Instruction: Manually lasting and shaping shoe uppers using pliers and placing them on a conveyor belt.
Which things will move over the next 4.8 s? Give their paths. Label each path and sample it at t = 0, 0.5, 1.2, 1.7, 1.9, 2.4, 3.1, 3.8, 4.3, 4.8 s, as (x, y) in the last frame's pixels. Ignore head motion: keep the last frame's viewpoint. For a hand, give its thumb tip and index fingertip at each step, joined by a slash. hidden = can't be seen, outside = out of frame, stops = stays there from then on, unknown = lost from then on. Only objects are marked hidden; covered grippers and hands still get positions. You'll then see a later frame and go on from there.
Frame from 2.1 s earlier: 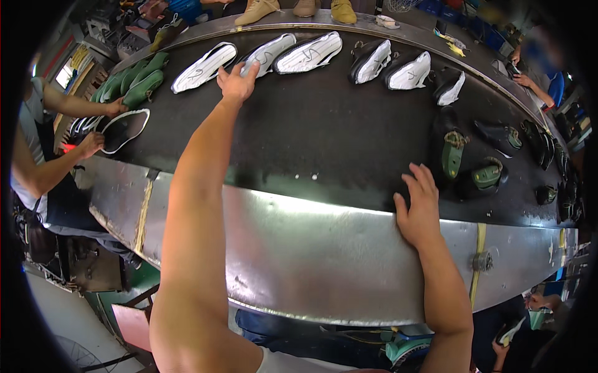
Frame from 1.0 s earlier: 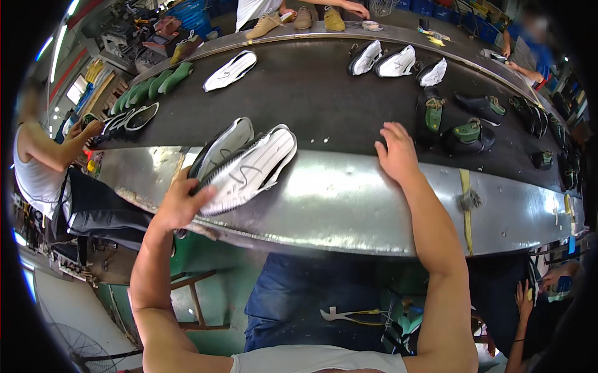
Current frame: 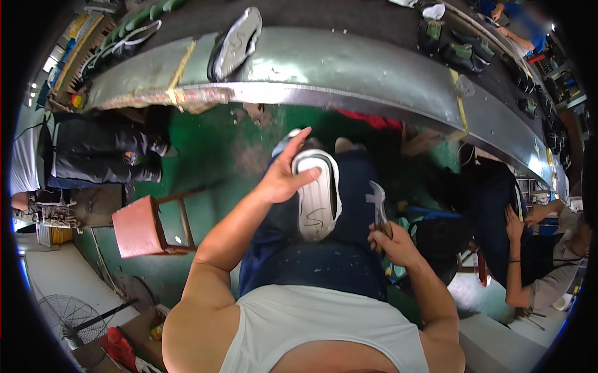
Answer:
black shoe on green last, white insole marked S: (317, 192) (316, 204) (319, 205) (322, 202) (327, 200) (339, 198) (341, 195) (345, 193) stops
metal lasting pliers with yellowish handles: (379, 213) (341, 202) (340, 203) (347, 185) (366, 180) (376, 194) (343, 221) (366, 201) (365, 202) (363, 184)
left hand: (317, 167)/(310, 129) (316, 175)/(320, 153) (316, 177)/(321, 157) (324, 175)/(330, 152) (324, 183)/(337, 155) (321, 215)/(337, 187) (317, 189)/(322, 188) (333, 203)/(335, 181) (337, 206)/(346, 184) (336, 211)/(342, 187)
right hand: (373, 236)/(369, 228) (345, 217)/(336, 216) (351, 224)/(355, 214) (353, 204)/(358, 199) (346, 207)/(358, 200) (367, 219)/(374, 213) (354, 236)/(358, 228) (371, 218)/(373, 203) (372, 216)/(374, 206) (367, 195)/(374, 197)

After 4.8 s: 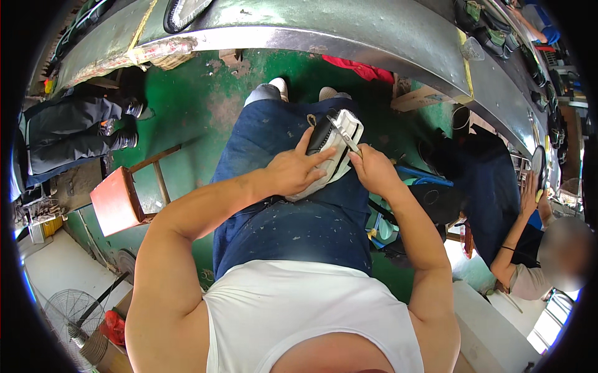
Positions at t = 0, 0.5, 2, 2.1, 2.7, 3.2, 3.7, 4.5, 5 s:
black shoe on green last, white insole marked S: (329, 152) (325, 147) (319, 151) (320, 153) (320, 154) (319, 154) (317, 152) (317, 156) (327, 153)
metal lasting pliers with yellowish handles: (349, 141) (367, 167) (336, 162) (343, 155) (350, 163) (347, 130) (341, 176) (330, 187) (332, 209)
left hand: (317, 170)/(324, 142) (296, 180)/(306, 133) (321, 139)/(319, 123) (321, 140)/(316, 121) (320, 146)/(331, 129) (321, 145)/(310, 122) (324, 147)/(323, 138) (321, 149)/(320, 137) (318, 167)/(307, 134)
right hand: (353, 154)/(361, 155) (356, 187)/(355, 182) (333, 182)/(335, 179) (346, 169)/(349, 160) (352, 173)/(342, 179) (350, 140)/(351, 155) (353, 196)/(358, 192) (335, 201)/(341, 189) (348, 223)/(348, 216)

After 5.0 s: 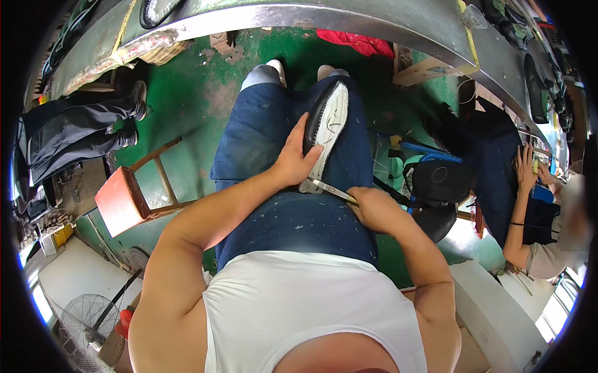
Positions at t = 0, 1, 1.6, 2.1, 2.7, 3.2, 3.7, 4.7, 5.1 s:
black shoe on green last, white insole marked S: (325, 132) (289, 44) outside outside hidden hidden hidden hidden hidden
black shoe on green last, white insole marked S: (161, 10) (161, 10) (161, 10) outside (288, 137) (287, 143) (289, 138) (308, 133) (318, 134)
metal lasting pliers with yellowish handles: (335, 191) (350, 150) (355, 145) (352, 144) (350, 148) (320, 136) (318, 131) (347, 109) (349, 126)
left hand: (316, 148)/(302, 114) (256, 71)/(257, 41) outside outside (288, 127)/(275, 72) (282, 113)/(285, 82) (285, 109)/(291, 83) (304, 99)/(307, 79) (297, 135)/(314, 108)
right hand: (352, 205)/(352, 198) (355, 161)/(345, 169) (361, 152)/(346, 163) (359, 150)/(344, 162) (347, 176)/(343, 165) (324, 167)/(318, 159) (327, 151)/(328, 136) (321, 140)/(343, 124) (334, 149)/(346, 134)

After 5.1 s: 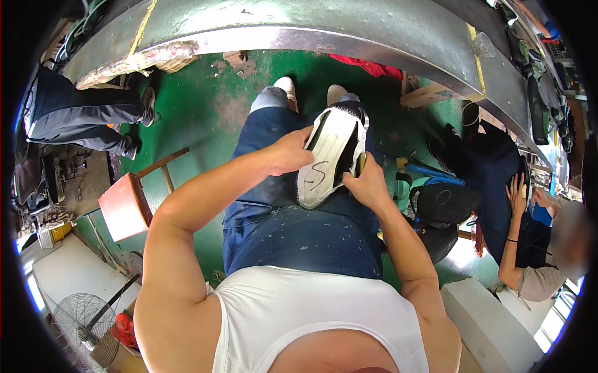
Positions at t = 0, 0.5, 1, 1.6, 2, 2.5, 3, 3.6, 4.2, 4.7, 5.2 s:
black shoe on green last, white insole marked S: (331, 156) (335, 154) (331, 156) (331, 145) (331, 147) (328, 147) (332, 150) (328, 136) (330, 158) (329, 160) (323, 158)
metal lasting pliers with yellowish handles: (362, 149) (356, 177) (340, 171) (345, 142) (355, 145) (351, 132) (356, 141) (381, 158) (369, 168) (354, 155) (345, 163)
left hand: (312, 156)/(329, 131) (318, 184)/(315, 140) (307, 143)/(327, 143) (308, 138)/(310, 129) (322, 149)/(327, 122) (328, 157)/(334, 126) (320, 157)/(307, 137) (313, 139)/(317, 75) (327, 111)/(338, 125) (315, 131)/(326, 137) (333, 135)/(331, 128)
right hand: (346, 171)/(357, 157) (368, 196)/(368, 172) (361, 193)/(364, 181) (358, 164)/(363, 146) (363, 166)/(366, 159) (351, 144)/(360, 141) (353, 159)/(355, 155) (372, 179)/(370, 169) (370, 190)/(369, 178) (362, 176)/(372, 176) (346, 182)/(346, 180)

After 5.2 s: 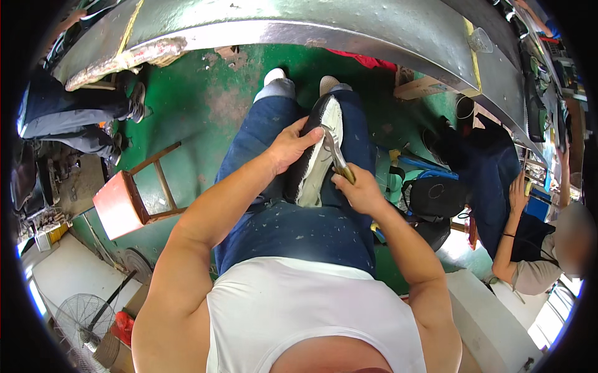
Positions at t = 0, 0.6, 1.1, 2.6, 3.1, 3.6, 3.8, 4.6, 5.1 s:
black shoe on green last, white insole marked S: (315, 152) (323, 154) (321, 157) (322, 151) (328, 153) (323, 151) (323, 149) (313, 140) (311, 152)
metal lasting pliers with yellowish handles: (337, 157) (354, 162) (357, 122) (347, 180) (347, 190) (337, 171) (331, 184) (329, 192) (329, 192)
left hand: (325, 129)/(323, 122) (337, 131)/(329, 124) (341, 134)/(329, 127) (333, 156)/(324, 122) (319, 177)/(303, 136) (313, 196)/(296, 134) (314, 195)/(297, 131) (285, 111)/(318, 118) (290, 117)/(319, 127)
right hand: (338, 176)/(338, 173) (359, 176)/(347, 179) (363, 140)/(365, 152) (362, 192)/(361, 172) (358, 207)/(353, 210) (341, 188)/(350, 185) (339, 196)/(347, 193) (350, 187)/(353, 166) (322, 188)/(331, 149)

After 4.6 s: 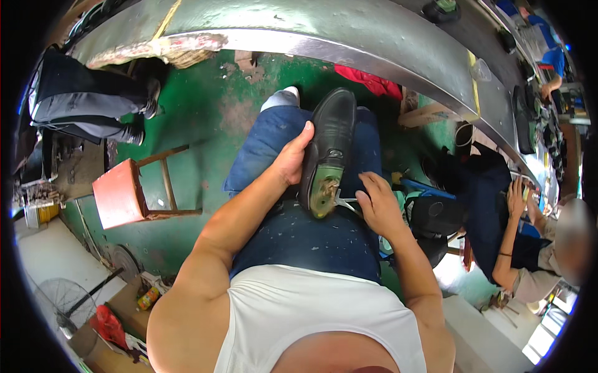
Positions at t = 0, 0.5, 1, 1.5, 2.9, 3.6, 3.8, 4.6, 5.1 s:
black shoe on green last, white insole marked S: (329, 152) (326, 163) (322, 166) (322, 164) (424, 3) (440, 8) stops
left hand: (306, 123)/(334, 133) (308, 130)/(333, 142) (307, 136)/(330, 143) (308, 135)/(331, 144) (334, 100)/(338, 82) (306, 20)/(312, 33) outside outside outside
right hand: (359, 198)/(363, 179) (335, 195)/(345, 161) (327, 195)/(335, 173) (335, 185)/(336, 172) (445, 12)/(436, 7) (413, 15)/(415, 19) (413, 15)/(414, 21) (416, 23)/(415, 25) (409, 18)/(408, 22)

